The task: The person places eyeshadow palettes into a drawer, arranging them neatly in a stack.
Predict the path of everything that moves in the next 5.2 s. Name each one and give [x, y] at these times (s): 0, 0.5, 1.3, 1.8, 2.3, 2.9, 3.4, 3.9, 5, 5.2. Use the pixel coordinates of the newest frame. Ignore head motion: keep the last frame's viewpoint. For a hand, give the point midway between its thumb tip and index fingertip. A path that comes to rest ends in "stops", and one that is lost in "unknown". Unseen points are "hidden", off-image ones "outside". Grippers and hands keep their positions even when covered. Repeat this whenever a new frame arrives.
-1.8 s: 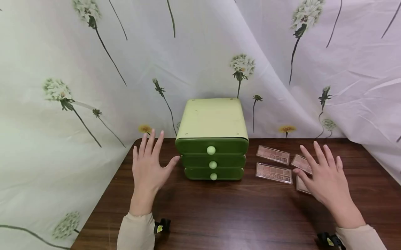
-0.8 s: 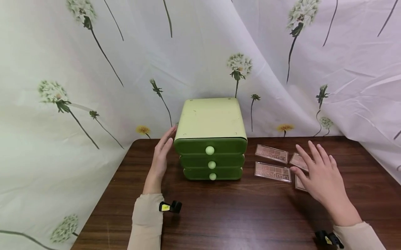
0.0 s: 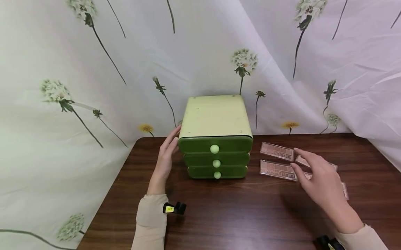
green drawer with round knob: [215, 145] [215, 145] [215, 145] [215, 146] [215, 148] [215, 153] [215, 158] [216, 162] [216, 166] [217, 166]
right hand: [284, 156] [241, 161] [210, 153] [205, 152] [206, 155] [205, 164] [206, 172] [205, 179] [207, 186] [210, 188]

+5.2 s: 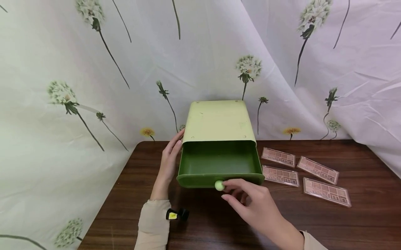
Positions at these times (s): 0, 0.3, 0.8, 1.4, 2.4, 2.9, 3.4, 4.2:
pink eyeshadow palette: [327, 192] [327, 192] [327, 192] [327, 192] [327, 192] [324, 192] [325, 189] [320, 180]
right hand: [215, 192] [232, 194] [267, 194] [303, 186] [316, 192] [316, 194] [318, 190] [310, 179]

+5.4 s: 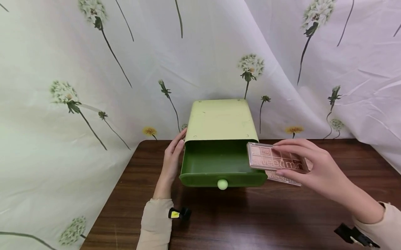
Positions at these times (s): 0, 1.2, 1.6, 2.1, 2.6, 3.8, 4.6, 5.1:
pink eyeshadow palette: [278, 158] [221, 160] [217, 163] stops
right hand: [269, 162] [212, 162] [209, 164] [208, 165] [208, 165] [267, 154] [279, 163] [275, 170]

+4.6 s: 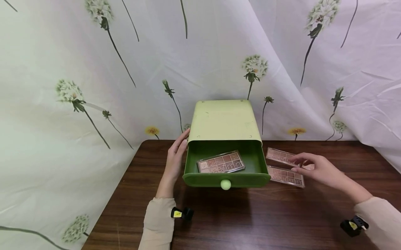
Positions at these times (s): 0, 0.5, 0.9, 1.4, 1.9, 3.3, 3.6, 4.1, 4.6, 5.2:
pink eyeshadow palette: [286, 176] [286, 176] [286, 176] [286, 175] [285, 172] [299, 161] [285, 159] [255, 156] [234, 159] [224, 163]
right hand: [281, 164] [278, 171] [274, 174] [272, 176] [274, 174] [287, 163] [274, 163] [245, 159] [224, 161] [215, 164]

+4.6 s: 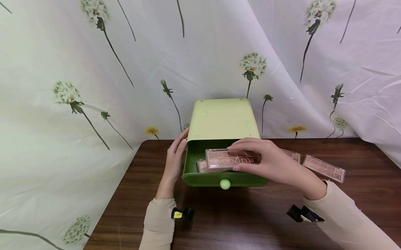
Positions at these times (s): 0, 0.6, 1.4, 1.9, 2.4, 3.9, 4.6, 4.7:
pink eyeshadow palette: [232, 159] [223, 163] stops
right hand: [223, 160] [214, 163] [214, 165] [235, 154] [273, 155] [318, 162] [312, 167] [312, 168]

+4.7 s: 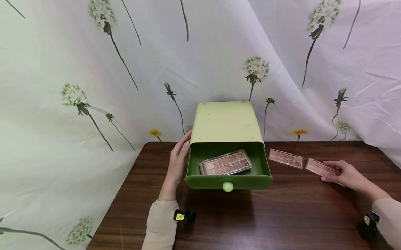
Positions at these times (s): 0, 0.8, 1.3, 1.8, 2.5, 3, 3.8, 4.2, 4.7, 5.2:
pink eyeshadow palette: [323, 170] [325, 168] [325, 164] [318, 161] [298, 156] [268, 155] [231, 162] stops
right hand: [315, 171] [317, 169] [314, 164] [307, 162] [289, 160] [258, 159] [222, 165] [220, 167] [218, 165] [227, 159]

